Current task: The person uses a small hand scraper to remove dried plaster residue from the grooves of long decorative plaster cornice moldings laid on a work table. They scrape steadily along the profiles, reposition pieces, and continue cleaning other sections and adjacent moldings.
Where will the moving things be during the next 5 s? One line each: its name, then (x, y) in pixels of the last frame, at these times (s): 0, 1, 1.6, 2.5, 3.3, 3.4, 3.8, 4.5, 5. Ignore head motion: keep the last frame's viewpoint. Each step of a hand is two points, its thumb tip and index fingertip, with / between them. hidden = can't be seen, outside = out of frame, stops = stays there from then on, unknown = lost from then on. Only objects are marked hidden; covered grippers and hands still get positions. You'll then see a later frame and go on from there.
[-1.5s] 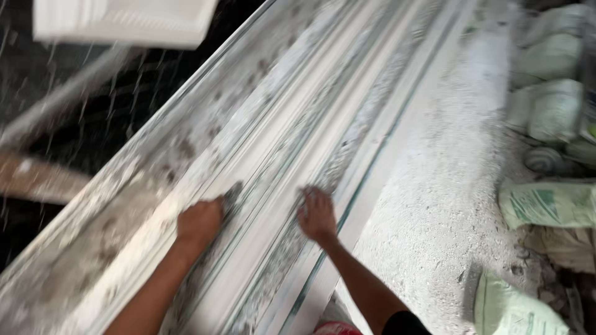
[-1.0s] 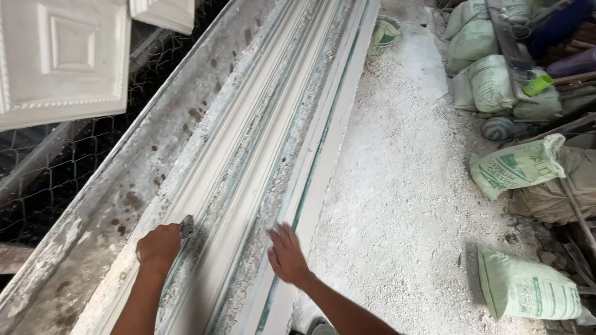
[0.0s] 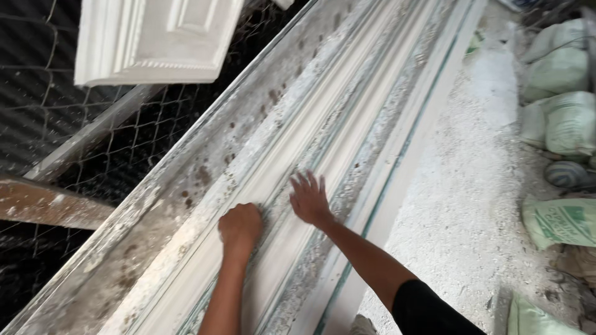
small metal hand scraper: (246, 222) (247, 245) (273, 201) (258, 223) (265, 211) (263, 219) (278, 205) (291, 188) (290, 191)
left hand: (253, 215)/(250, 222) (235, 270)/(240, 251) (260, 226)/(264, 211) (241, 241)/(252, 232) (257, 226)/(262, 216) (253, 236)/(254, 226) (280, 227)/(278, 218) (293, 209)/(291, 201) (299, 210)/(293, 203)
right hand: (292, 194)/(293, 177) (304, 196)/(305, 183) (302, 199)/(302, 186) (299, 198)/(297, 186) (297, 196)/(296, 183) (298, 196)/(297, 183) (301, 193)/(305, 177) (376, 159)/(375, 154) (368, 157)/(367, 148)

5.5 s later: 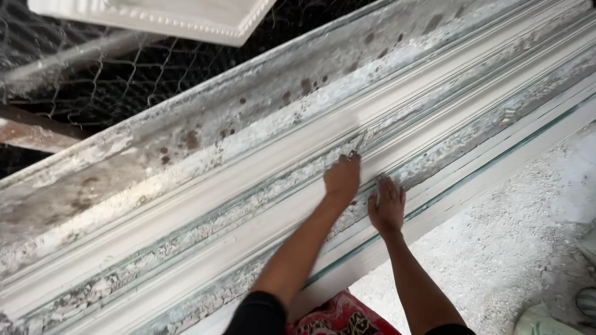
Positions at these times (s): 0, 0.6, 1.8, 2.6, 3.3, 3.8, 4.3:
small metal hand scraper: (355, 152) (263, 179) (341, 134) (334, 144) (341, 150) (343, 144) (369, 128)
left hand: (354, 165)/(356, 155) (248, 196)/(255, 179) (327, 142)/(333, 141) (320, 149)/(331, 141) (330, 157)/(331, 155) (327, 155)/(334, 143) (357, 135)/(358, 128)
right hand: (373, 191)/(377, 177) (374, 191)/(379, 178) (371, 195)/(377, 183) (374, 196)/(379, 184) (369, 195)/(378, 185) (426, 177)/(427, 164) (451, 104)/(452, 91)

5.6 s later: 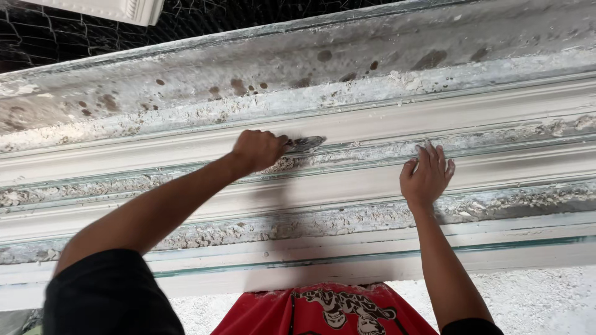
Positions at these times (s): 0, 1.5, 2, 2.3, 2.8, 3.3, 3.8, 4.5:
small metal hand scraper: (304, 144) (336, 157) (406, 170) (339, 204) (338, 224) (338, 162) (353, 143) (375, 143)
left hand: (293, 149)/(285, 143) (320, 176)/(328, 165) (383, 193)/(397, 179) (321, 232)/(330, 216) (320, 246)/(327, 235) (318, 176)/(328, 157) (328, 156)/(339, 139) (356, 145)/(356, 145)
right hand: (415, 159)/(419, 149) (447, 220)/(457, 207) (432, 228)/(437, 216) (401, 242)/(407, 230) (404, 243)/(410, 230) (413, 201)/(429, 188) (412, 201)/(427, 187) (404, 199)/(423, 185)

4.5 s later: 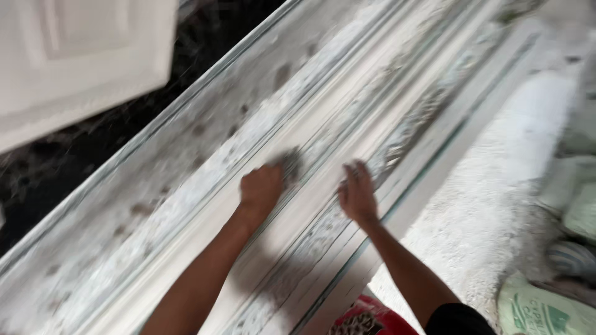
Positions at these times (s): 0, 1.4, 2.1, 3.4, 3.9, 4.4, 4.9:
small metal hand scraper: (289, 163) hidden (286, 169) (336, 116) (300, 149) (329, 120) (272, 193)
left hand: (275, 176)/(276, 175) (294, 145)/(289, 152) (270, 192)/(269, 181) (323, 128)/(332, 118) (284, 165)/(289, 152) (317, 135)/(319, 126) (264, 221)/(266, 207)
right hand: (343, 185)/(347, 165) (341, 148)/(345, 130) (348, 124)/(355, 111) (347, 125)/(350, 117) (348, 126)/(348, 120) (350, 122)/(349, 119) (349, 122)/(349, 115)

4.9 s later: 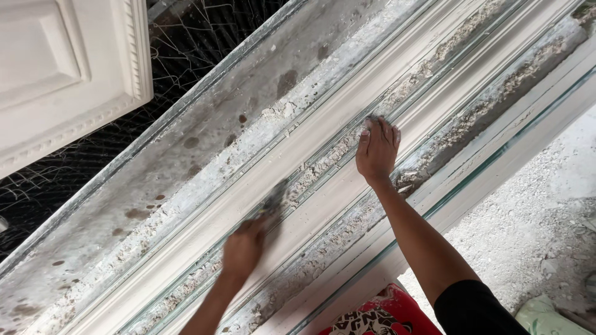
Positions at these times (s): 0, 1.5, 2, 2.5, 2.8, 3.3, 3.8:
small metal hand scraper: (274, 201) (407, 96) (354, 120) (363, 112) (394, 87) (397, 95) (415, 70)
left hand: (262, 230)/(266, 215) (401, 115)/(407, 99) (340, 141)/(342, 128) (356, 127)/(360, 111) (380, 111)/(385, 93) (394, 113)/(393, 94) (402, 101)/(401, 79)
right hand: (366, 131)/(368, 121) (456, 43)/(459, 25) (453, 48)/(456, 31) (452, 54)/(456, 35) (454, 49)/(456, 29) (457, 49)/(459, 35) (462, 41)/(461, 26)

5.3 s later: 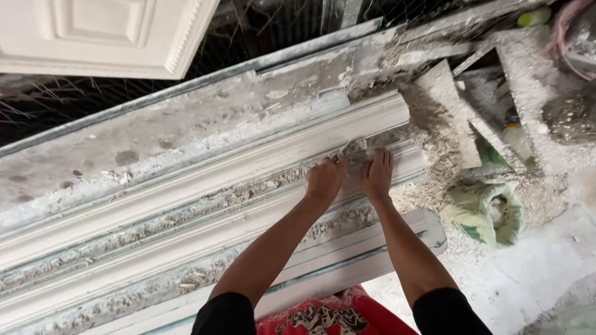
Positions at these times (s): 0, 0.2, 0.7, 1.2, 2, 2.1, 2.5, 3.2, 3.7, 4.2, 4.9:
small metal hand scraper: (345, 152) (320, 156) (338, 153) (384, 143) (391, 142) (384, 148) (389, 142) (332, 174) (253, 193) (253, 263) (194, 289)
left hand: (334, 169)/(340, 151) (302, 174)/(312, 160) (325, 167)/(331, 152) (376, 160)/(380, 142) (376, 163)/(381, 144) (376, 166)/(379, 146) (383, 165)/(389, 142) (327, 184)/(325, 170) (248, 215)/(246, 201) (244, 277)/(240, 260) (183, 314)/(184, 289)
right hand: (368, 154)/(371, 143) (386, 183)/(387, 170) (388, 203)/(394, 184) (388, 204)/(394, 188) (385, 207)/(393, 190) (386, 207)/(393, 191) (387, 209)/(393, 192) (388, 205)/(393, 187) (390, 200)/(396, 180) (381, 240)/(381, 230) outside/(318, 331)

